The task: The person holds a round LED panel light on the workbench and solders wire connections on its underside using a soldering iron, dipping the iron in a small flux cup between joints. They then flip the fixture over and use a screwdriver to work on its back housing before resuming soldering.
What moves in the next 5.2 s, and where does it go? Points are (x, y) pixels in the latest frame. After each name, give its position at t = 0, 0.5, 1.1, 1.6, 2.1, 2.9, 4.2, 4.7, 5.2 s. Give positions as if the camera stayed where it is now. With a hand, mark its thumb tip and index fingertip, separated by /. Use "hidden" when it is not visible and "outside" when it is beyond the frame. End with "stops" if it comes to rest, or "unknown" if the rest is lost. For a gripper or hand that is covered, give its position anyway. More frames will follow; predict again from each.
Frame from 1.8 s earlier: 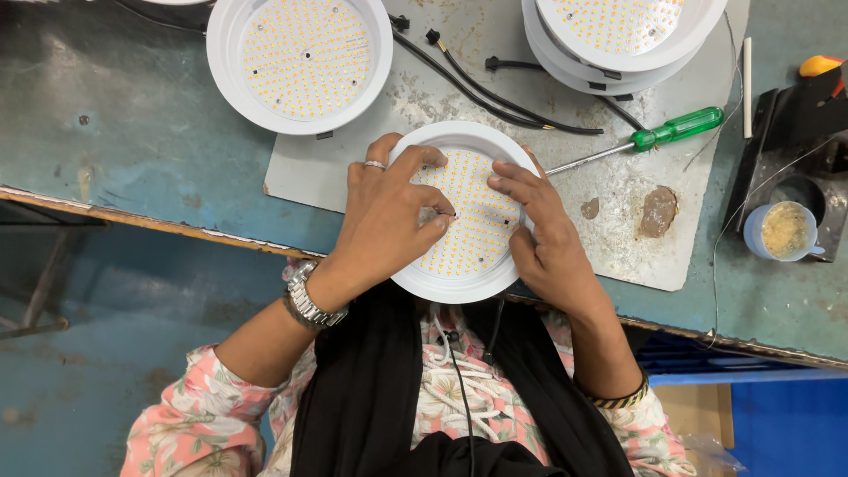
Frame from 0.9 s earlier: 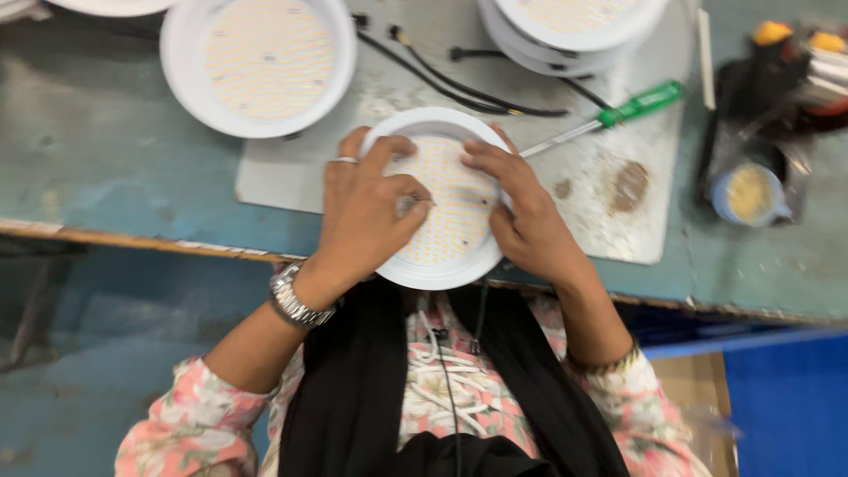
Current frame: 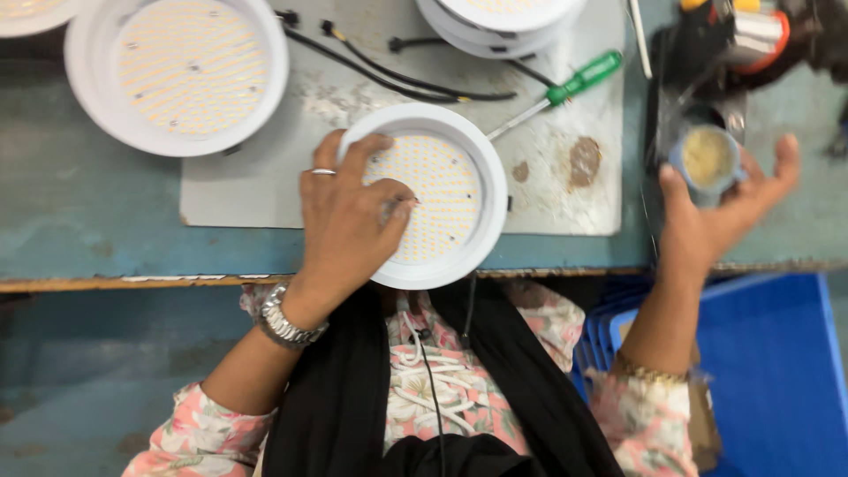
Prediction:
round white LED panel light: (419, 196) (427, 188) (432, 182) (431, 180) (433, 185) (435, 192) (438, 197) (433, 197) (418, 207)
small blue flux cup: (706, 158) (446, 191) (438, 184) (442, 186) (447, 192) (548, 178) (568, 188) stops
blue soldering iron: hidden hidden hidden hidden hidden hidden hidden outside (719, 221)
left hand: (409, 210)/(406, 203) (417, 201)/(411, 195) (419, 194)/(412, 188) (420, 193)/(409, 184) unknown
right hand: (662, 187)/(783, 148) (469, 229)/(519, 143) (464, 226)/(505, 135) (464, 228)/(504, 135) (462, 229)/(502, 140) (532, 211)/(639, 147) unknown

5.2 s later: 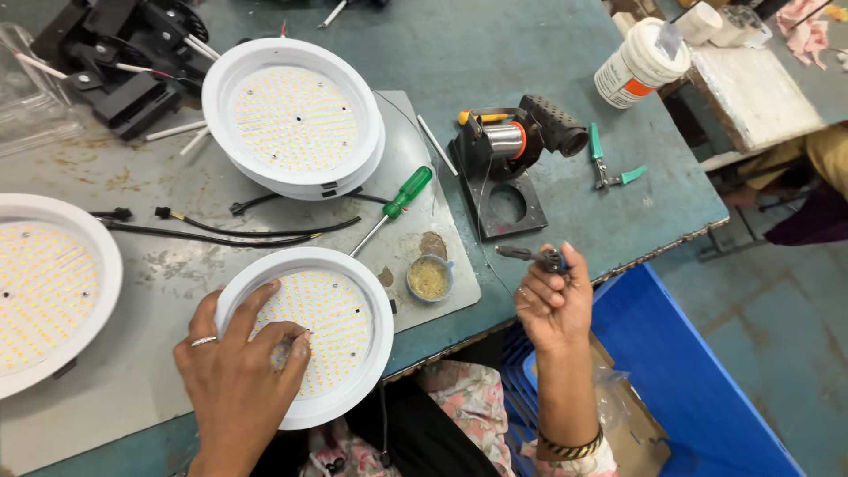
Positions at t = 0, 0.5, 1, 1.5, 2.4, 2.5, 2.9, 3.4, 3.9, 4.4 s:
round white LED panel light: (303, 337) (310, 330) (312, 332) (313, 331) (315, 329) (315, 330) (316, 328) (316, 327) (315, 324) (323, 314)
blue soldering iron: (554, 261) (569, 218) (540, 188) (542, 185) (542, 182) (539, 182) (534, 182) (533, 180) (563, 206) (547, 223)
right hand: (568, 246)/(551, 252) (573, 203)/(556, 210) (531, 173)/(523, 183) (535, 169)/(526, 179) (526, 170)/(519, 178) (524, 169)/(518, 179) (519, 170)/(514, 179) (520, 167)/(514, 177) (566, 187)/(549, 198) (563, 212)/(540, 212)

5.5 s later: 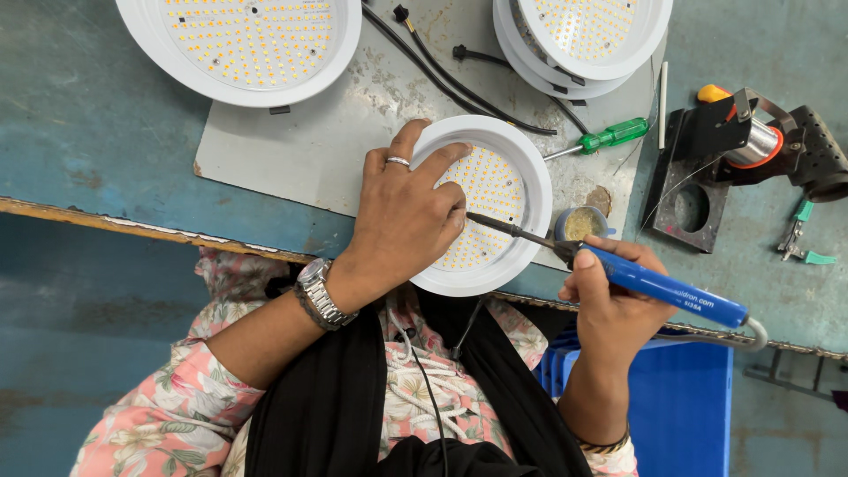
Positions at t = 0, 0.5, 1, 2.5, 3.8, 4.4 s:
round white LED panel light: (472, 205) (470, 205) (471, 204) (465, 206) (434, 191) (433, 187)
blue soldering iron: (613, 268) (626, 282) (598, 277) (642, 274) (522, 233) (497, 226)
left hand: (456, 207)/(449, 207) (455, 208)/(449, 205) (455, 205)/(447, 205) (433, 214)/(454, 190) (425, 153)/(443, 107) (431, 208)/(428, 182)
right hand: (584, 251)/(593, 245) (591, 262)/(607, 253) (564, 261)/(582, 250) (621, 264)/(644, 253) (485, 241)/(508, 230) (470, 247)/(486, 222)

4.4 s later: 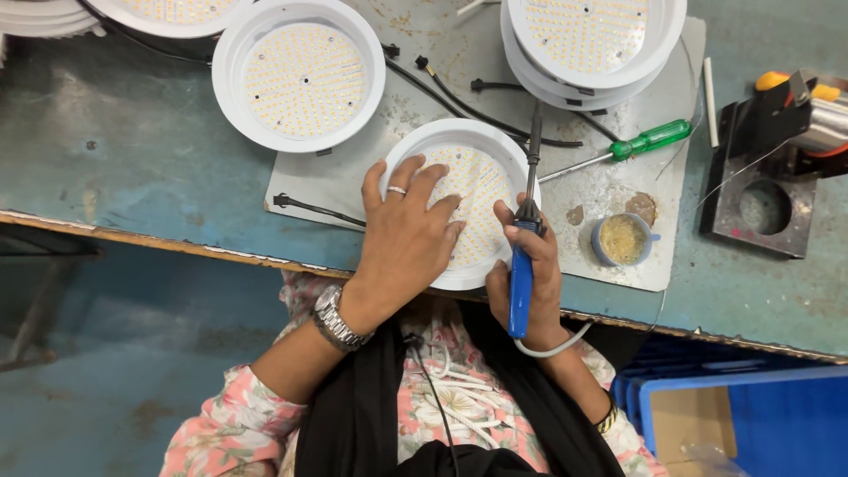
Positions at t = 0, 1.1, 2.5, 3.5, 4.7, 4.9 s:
round white LED panel light: (460, 204) (457, 204) (470, 229) (469, 233) (462, 254) (471, 249)
blue soldering iron: (526, 236) (525, 235) (558, 253) (580, 252) (673, 260) (717, 269)
left hand: (460, 223)/(455, 200) (452, 234)/(449, 217) (464, 240)/(460, 236) (453, 241)/(455, 240) (453, 260)/(450, 254) (459, 254)/(459, 247)
right hand: (504, 259)/(511, 232) (499, 257)/(512, 230) (518, 271)/(545, 251) (532, 268)/(566, 249) (591, 263)/(671, 239) (601, 270)/(704, 248)

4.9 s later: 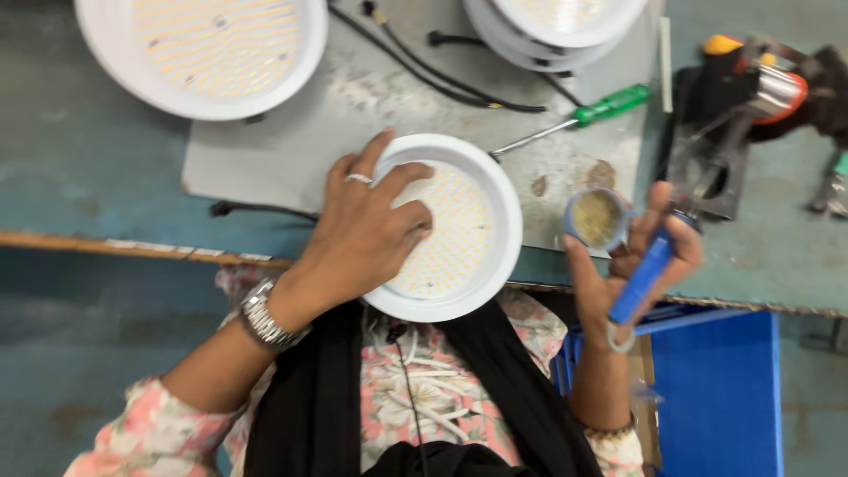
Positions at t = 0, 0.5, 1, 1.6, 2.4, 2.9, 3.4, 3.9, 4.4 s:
small blue flux cup: (596, 219) (460, 227) (443, 227) (437, 231) (551, 229) (614, 222) (608, 213) stops
blue soldering iron: (669, 238) (533, 207) (531, 208) (532, 209) (651, 226) (693, 241) (677, 233) (677, 259) (606, 261)
right hand: (560, 241)/(659, 219) (469, 261)/(513, 214) (465, 260)/(511, 213) (466, 260)/(512, 213) (542, 255)/(637, 235) (584, 246)/(685, 239) (588, 235)/(671, 221) (681, 270)/(715, 239) (553, 239)/(555, 230)

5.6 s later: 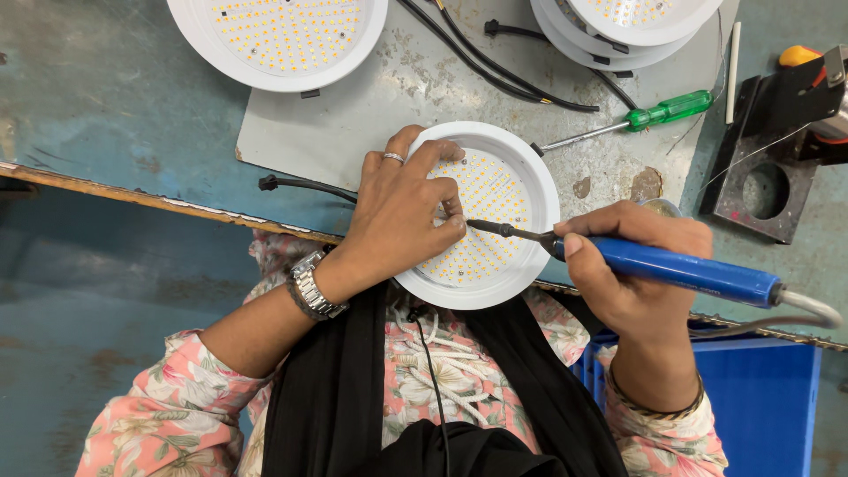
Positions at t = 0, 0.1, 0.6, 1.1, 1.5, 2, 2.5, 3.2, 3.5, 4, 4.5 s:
round white LED panel light: (473, 216) (473, 216) (474, 217) (474, 215) (474, 215) (472, 212) (475, 190) (464, 173) (473, 172) (460, 196) (453, 201)
blue soldering iron: (625, 256) (626, 256) (625, 256) (631, 256) (620, 253) (680, 254) (586, 177) (571, 147) (565, 161) (548, 195) (539, 202)
left hand: (451, 226)/(444, 224) (453, 225)/(445, 223) (454, 225)/(444, 225) (454, 223)/(445, 221) (453, 223)/(445, 220) (453, 222)/(444, 219) (440, 244)/(439, 194) (449, 115)/(454, 62) (494, 103)/(500, 65) (432, 207)/(458, 195) (437, 218)/(443, 203)
right hand: (567, 231)/(571, 225) (566, 232)/(572, 224) (567, 230)/(570, 224) (573, 231)/(578, 225) (565, 227)/(567, 221) (666, 245)/(662, 210) (562, 189)/(586, 163) (529, 174)/(578, 135) (522, 189)/(555, 148) (519, 225)/(536, 186) (514, 234)/(529, 202)

